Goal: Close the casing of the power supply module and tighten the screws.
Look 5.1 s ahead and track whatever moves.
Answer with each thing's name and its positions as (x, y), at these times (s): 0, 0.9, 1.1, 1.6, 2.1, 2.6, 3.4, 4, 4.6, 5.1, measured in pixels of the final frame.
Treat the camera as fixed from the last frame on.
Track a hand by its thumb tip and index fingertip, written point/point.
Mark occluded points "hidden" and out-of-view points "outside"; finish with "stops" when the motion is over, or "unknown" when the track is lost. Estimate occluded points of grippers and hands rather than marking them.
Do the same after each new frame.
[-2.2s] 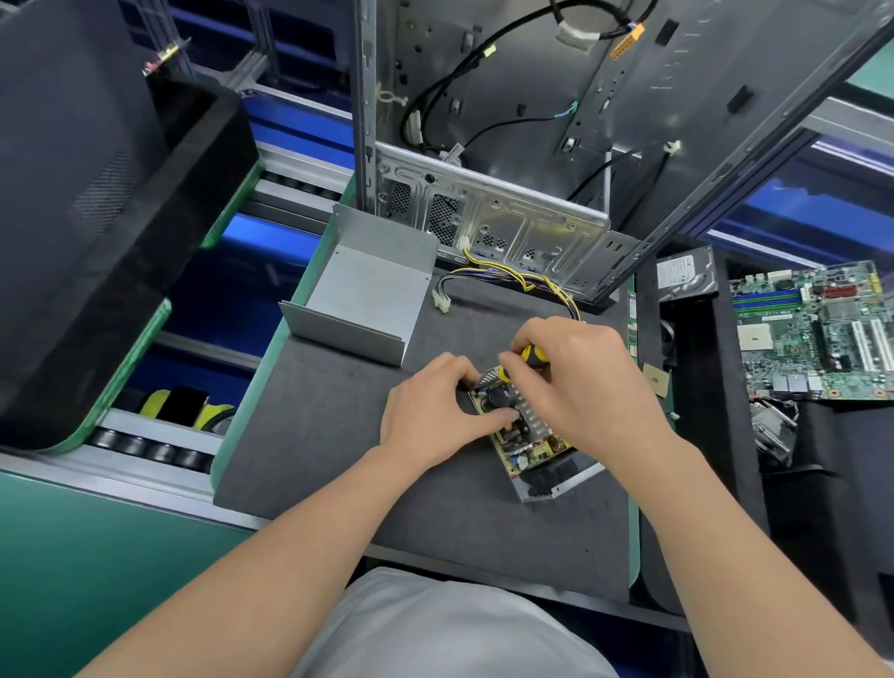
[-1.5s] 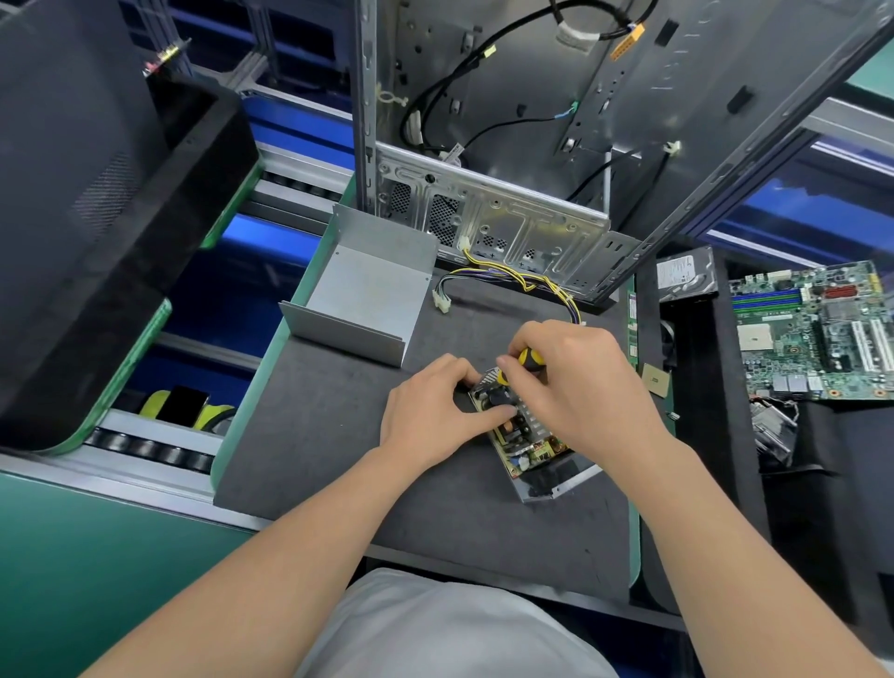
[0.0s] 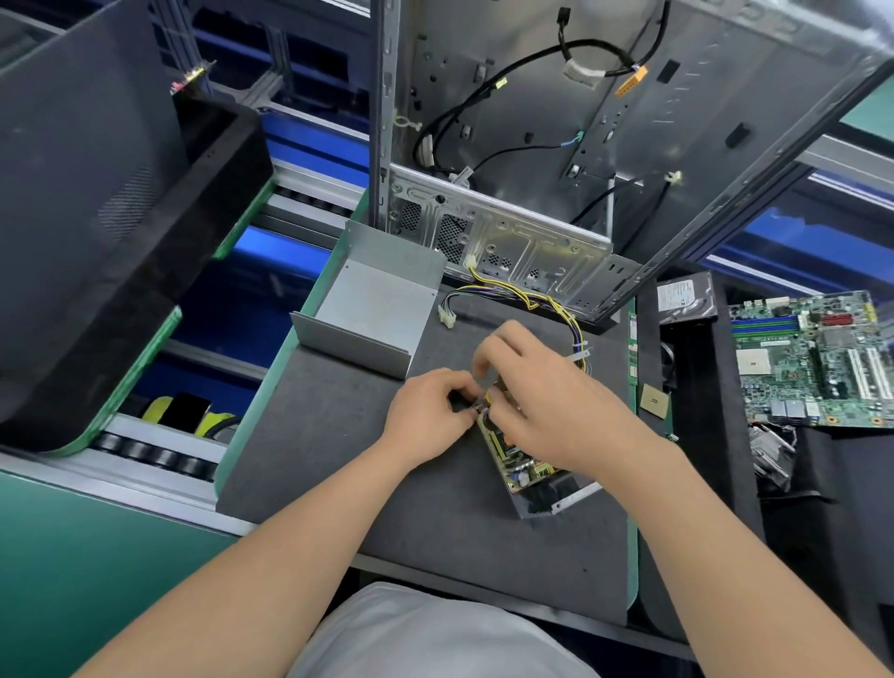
yellow and black screwdriver: (497, 387) (503, 395) (515, 383) (493, 382) (492, 393) (498, 389) (508, 383) (491, 388) (504, 394) (506, 385)
left hand: (474, 411)/(478, 407) (473, 416)/(481, 408) (474, 416)/(482, 411) (469, 415)/(482, 411) (474, 415)/(480, 410) (471, 418)/(480, 407) (456, 420)/(483, 410) (469, 419)/(482, 409) stops
right hand: (490, 388)/(484, 379) (493, 360)/(517, 358) (500, 378)/(515, 375) (479, 385)/(490, 374) (477, 398)/(491, 381) (485, 381)/(494, 374) (496, 377)/(510, 377) (491, 388)/(500, 381) (503, 395)/(511, 380) (476, 379)/(513, 379)

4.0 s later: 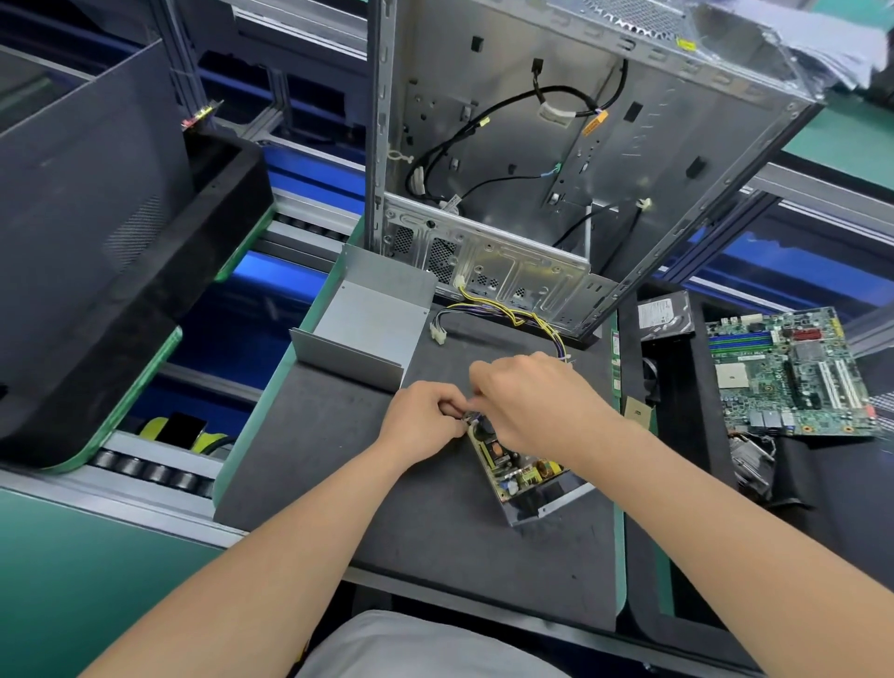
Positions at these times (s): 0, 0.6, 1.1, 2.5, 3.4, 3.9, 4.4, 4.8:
yellow and black screwdriver: (479, 397) (491, 402) (493, 394) (565, 365) (737, 425) (753, 503) (739, 502) (740, 502)
left hand: (460, 430)/(472, 420) (462, 431)/(478, 418) (456, 430)/(474, 418) (463, 428)/(470, 420) (657, 409)/(689, 415) (685, 497)/(703, 503) (648, 519)/(652, 522) (674, 480)/(688, 490)
right hand: (479, 398)/(487, 391) (490, 404)/(498, 389) (465, 388)/(500, 389) (540, 363)/(553, 372) (751, 437)/(750, 428) (747, 525)/(747, 503) (731, 522)/(735, 503) (735, 521)/(738, 506)

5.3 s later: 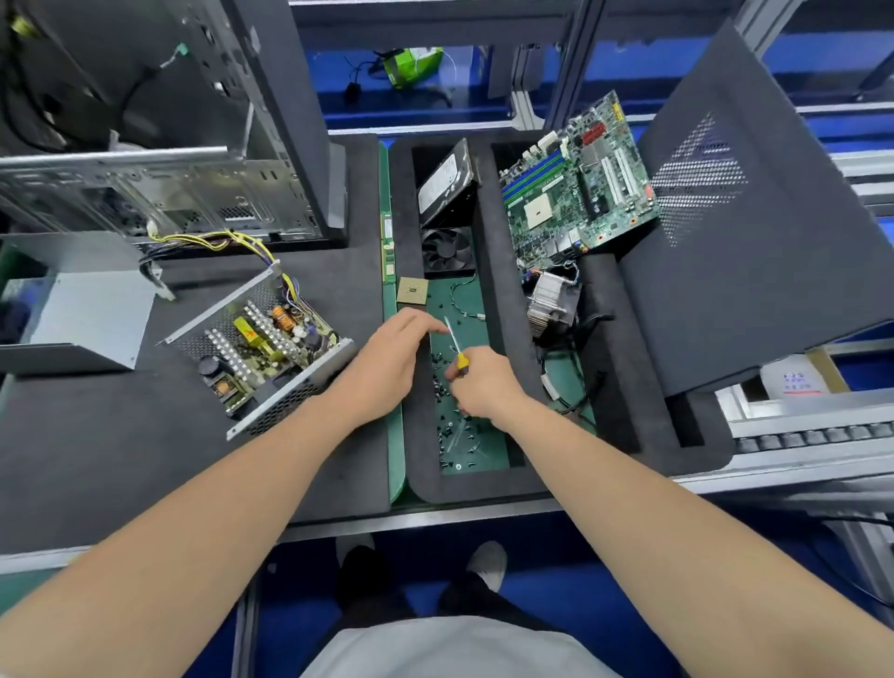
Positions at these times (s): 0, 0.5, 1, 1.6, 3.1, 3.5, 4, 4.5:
yellow and black screwdriver: (461, 361) (456, 378) (460, 370) (457, 371) (455, 295) (403, 294) (225, 303) (164, 306)
small screw: hidden hidden hidden hidden (421, 288) (362, 269) (146, 246) (117, 283)
left hand: (402, 345)/(439, 329) (363, 347)/(401, 336) (363, 348)/(402, 337) (362, 350)/(401, 337) (417, 293)/(421, 286) (356, 280)/(360, 270) (137, 252)/(138, 243) (116, 286)/(109, 276)
right hand: (463, 379)/(456, 380) (450, 395)/(458, 402) (452, 390)/(458, 389) (453, 384)/(448, 383) (428, 284)/(422, 304) (361, 274)/(367, 287) (214, 314)/(209, 296) (167, 315)/(136, 310)

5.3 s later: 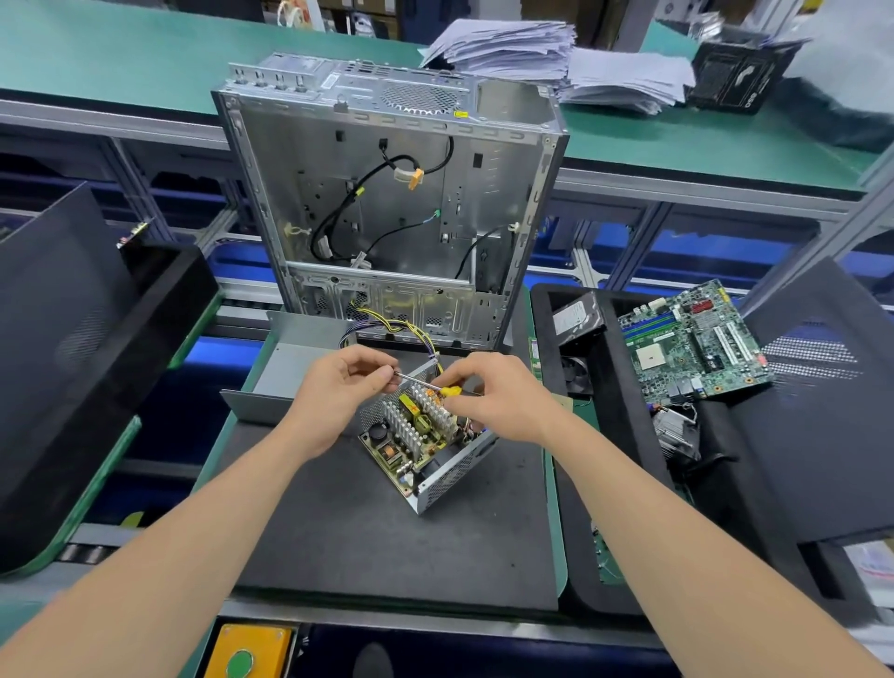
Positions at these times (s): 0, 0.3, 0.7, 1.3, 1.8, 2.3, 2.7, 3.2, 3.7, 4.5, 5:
yellow and black screwdriver: (450, 391) (453, 396) (455, 399) (457, 393) (461, 362) (464, 360) (481, 366) (457, 383) (437, 430) (429, 446) (423, 443)
small screw: (397, 372) (396, 373) (397, 374) (401, 382) (404, 383) (404, 383) (431, 391) hidden hidden hidden hidden
left hand: (389, 375)/(395, 365) (390, 378)/(396, 368) (392, 378)/(399, 369) (397, 388)/(400, 377) (402, 391)/(403, 383) (375, 366)/(389, 372) (385, 394)/(377, 403) (389, 433)/(389, 396) (423, 492)/(363, 394) stops
right hand: (446, 399)/(432, 391) (449, 406)/(437, 395) (449, 407)/(438, 395) (451, 405)/(454, 390) (474, 349)/(480, 346) (480, 342)/(485, 339) (493, 347)/(498, 338) (443, 397)/(440, 384) (428, 440)/(424, 434) (424, 455)/(413, 451) (418, 454)/(409, 451)

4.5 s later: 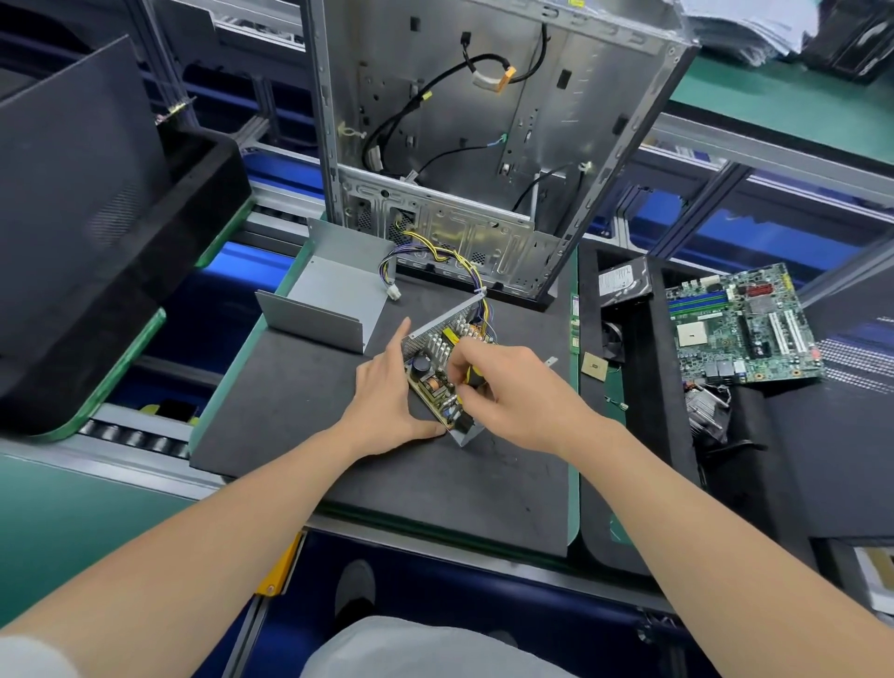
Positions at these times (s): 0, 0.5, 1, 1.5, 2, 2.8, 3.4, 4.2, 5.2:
right hand: (466, 387)/(455, 381) (460, 385)/(451, 380) (461, 385)/(450, 380) (469, 390)/(456, 385) (436, 373)/(477, 367) (445, 374)/(467, 370) (489, 385)/(466, 397) (497, 380)/(462, 382) (478, 381)/(455, 382)

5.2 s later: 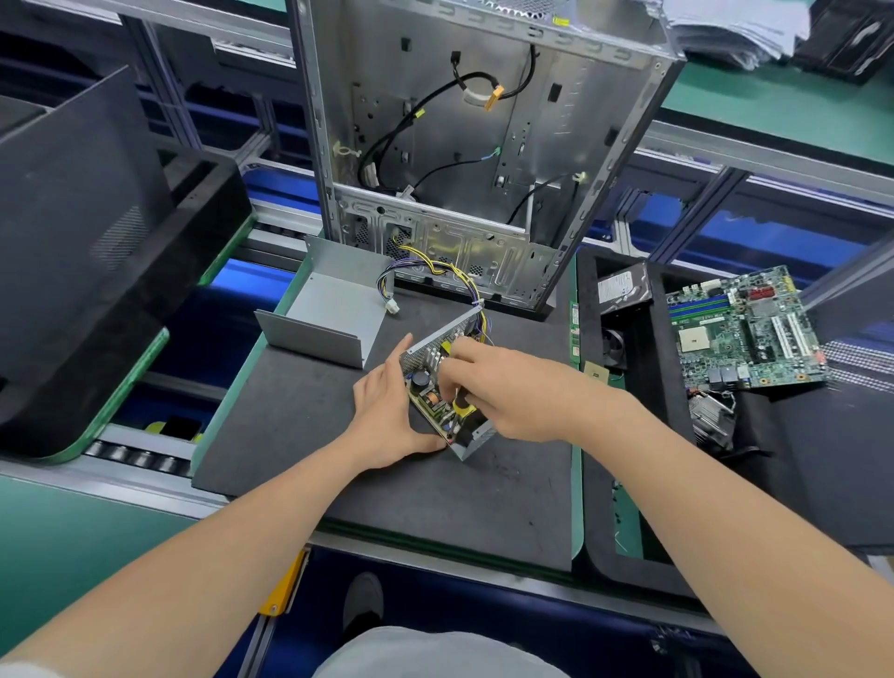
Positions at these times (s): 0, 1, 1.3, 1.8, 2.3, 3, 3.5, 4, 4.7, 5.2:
yellow and black screwdriver: (462, 400) (461, 398) (466, 380) (459, 401) (465, 388) (457, 404) (467, 384) (461, 413) (460, 396) (463, 381)
right hand: (475, 397)/(453, 398) (472, 402)/(457, 402) (436, 378)/(488, 379) (495, 401)/(467, 410) (442, 367)/(500, 383) (464, 405)/(454, 401) (443, 360)/(496, 386) (479, 406)/(459, 407) (459, 386)/(475, 383) (457, 381)/(472, 379)

